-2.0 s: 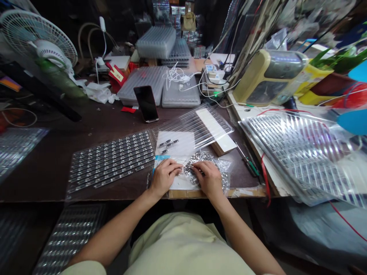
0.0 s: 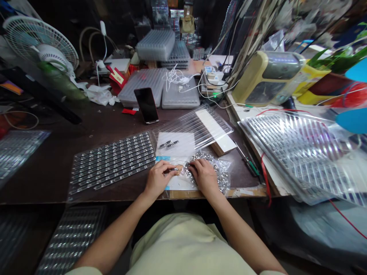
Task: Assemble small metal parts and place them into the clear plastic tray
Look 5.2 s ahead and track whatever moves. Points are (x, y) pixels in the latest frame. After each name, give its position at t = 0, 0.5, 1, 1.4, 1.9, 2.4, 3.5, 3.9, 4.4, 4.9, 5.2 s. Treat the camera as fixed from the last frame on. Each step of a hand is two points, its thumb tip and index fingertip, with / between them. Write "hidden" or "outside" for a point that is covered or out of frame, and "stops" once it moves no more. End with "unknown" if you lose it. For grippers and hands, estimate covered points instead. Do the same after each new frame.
small black and silver cylindrical part: (171, 170) (171, 171) (173, 169) (160, 166) (178, 169) (178, 171) hidden hidden hidden hidden hidden
small black and silver cylindrical part: (162, 146) (162, 146) (162, 146) (162, 146) (162, 146) (162, 146) (159, 144) (163, 165) (171, 170) (171, 170) (165, 167)
left hand: (178, 170)/(177, 168) (178, 170)/(177, 168) (177, 169)/(177, 169) (167, 166)/(167, 163) (183, 169)/(185, 167) (183, 170)/(185, 169) (161, 144)/(161, 145) (168, 166)/(172, 162) (177, 170)/(178, 167) (175, 168)/(177, 166) (171, 165)/(173, 163)
right hand: (190, 166)/(190, 165) (195, 165)/(190, 163) (189, 167)/(186, 167) (174, 169)/(174, 168) (191, 167)/(191, 167) (192, 166)/(190, 164) (178, 169)/(176, 165) (192, 169)/(192, 168) (195, 165)/(191, 163) (189, 165)/(187, 165) (174, 169)/(173, 167)

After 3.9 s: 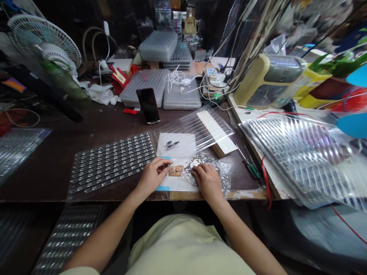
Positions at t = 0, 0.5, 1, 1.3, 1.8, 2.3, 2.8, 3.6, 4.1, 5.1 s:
small black and silver cylindrical part: (163, 166) (172, 170) (172, 171) (166, 167) (166, 168) (178, 170) (177, 171) hidden hidden hidden
small black and silver cylindrical part: (176, 143) (176, 143) (176, 143) (176, 143) (176, 143) (176, 143) (176, 143) (169, 144) (163, 161) (172, 171)
left hand: (169, 166)/(172, 163) (177, 171)/(178, 168) (175, 169)/(177, 167) (172, 166)/(173, 164) (172, 166)/(173, 163) (184, 170)/(185, 167) (180, 168)/(182, 166) (168, 147)/(168, 146) (166, 163)/(169, 159) (177, 171)/(178, 168)
right hand: (192, 170)/(192, 169) (196, 167)/(192, 164) (190, 166)/(187, 166) (174, 169)/(174, 168) (188, 171)/(186, 170) (194, 166)/(191, 166) (193, 167)/(188, 166) (175, 170)/(174, 169) (191, 171)/(190, 169) (192, 168)/(189, 168)

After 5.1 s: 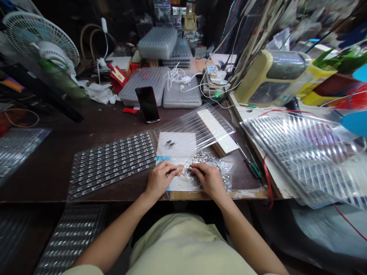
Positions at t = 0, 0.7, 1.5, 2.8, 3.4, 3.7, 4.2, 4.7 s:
small black and silver cylindrical part: (172, 170) (167, 167) (171, 168) (144, 168) hidden hidden hidden hidden
small black and silver cylindrical part: (171, 144) (171, 144) (171, 144) (171, 144) (164, 147) (164, 167) (172, 171) (172, 171)
left hand: (177, 171)/(179, 168) (173, 166)/(174, 165) (179, 166)/(180, 164) (151, 164)/(151, 162) (166, 149)/(167, 146) (171, 167)/(172, 163) (178, 171)/(179, 169) (177, 170)/(179, 168)
right hand: (193, 168)/(189, 168) (174, 170)/(173, 168) (192, 167)/(191, 167) (175, 170)/(176, 170) (192, 170)/(193, 162) (194, 165)/(193, 166) (197, 166)/(193, 165) (189, 169)/(190, 161)

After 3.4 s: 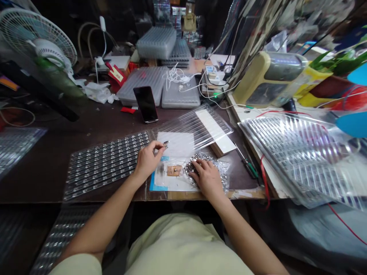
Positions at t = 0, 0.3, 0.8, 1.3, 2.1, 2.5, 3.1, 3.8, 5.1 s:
small black and silver cylindrical part: (162, 147) (162, 167) (170, 171) (170, 171) (165, 168) (164, 168) (168, 164) (176, 170) (146, 157)
left hand: (164, 149)/(165, 146) (168, 167)/(170, 163) (176, 172)/(177, 169) (175, 171)/(177, 168) (171, 168)/(172, 165) (171, 167)/(172, 165) (175, 165)/(176, 163) (181, 171)/(183, 169) (151, 155)/(151, 155)
right hand: (190, 170)/(191, 163) (192, 166)/(191, 166) (195, 166)/(191, 165) (187, 169)/(188, 162) (181, 169)/(181, 169) (174, 170)/(173, 168) (187, 168)/(185, 169) (191, 166)/(186, 164) (185, 170)/(185, 163)

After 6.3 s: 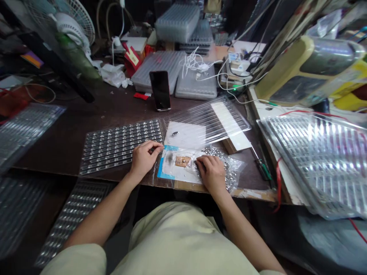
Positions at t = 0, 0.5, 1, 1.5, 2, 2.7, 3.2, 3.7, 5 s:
small black and silver cylindrical part: (174, 134) (174, 134) (171, 132) (174, 158) (179, 161) (173, 158) (172, 156) (185, 161) (155, 139)
left hand: (161, 146)/(161, 148) (163, 152)/(164, 151) (175, 132)/(175, 132) (180, 159)/(181, 157) (183, 162)/(185, 159) (178, 156)/(180, 154) (179, 155)/(181, 154) (190, 162)/(192, 159) (161, 139)/(163, 137)
right hand: (197, 161)/(196, 160) (198, 160)/(197, 160) (189, 161)/(191, 163) (191, 160)/(192, 160) (191, 160)/(191, 161) (181, 161)/(181, 161) (195, 162)/(195, 159) (202, 158)/(199, 157) (199, 160)/(196, 159)

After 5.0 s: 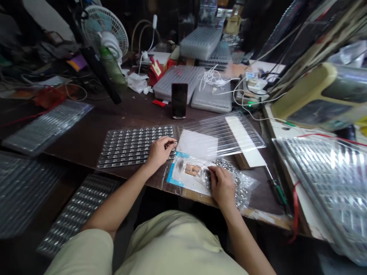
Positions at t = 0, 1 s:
right hand: (211, 171)/(208, 170) (262, 175)/(257, 170)

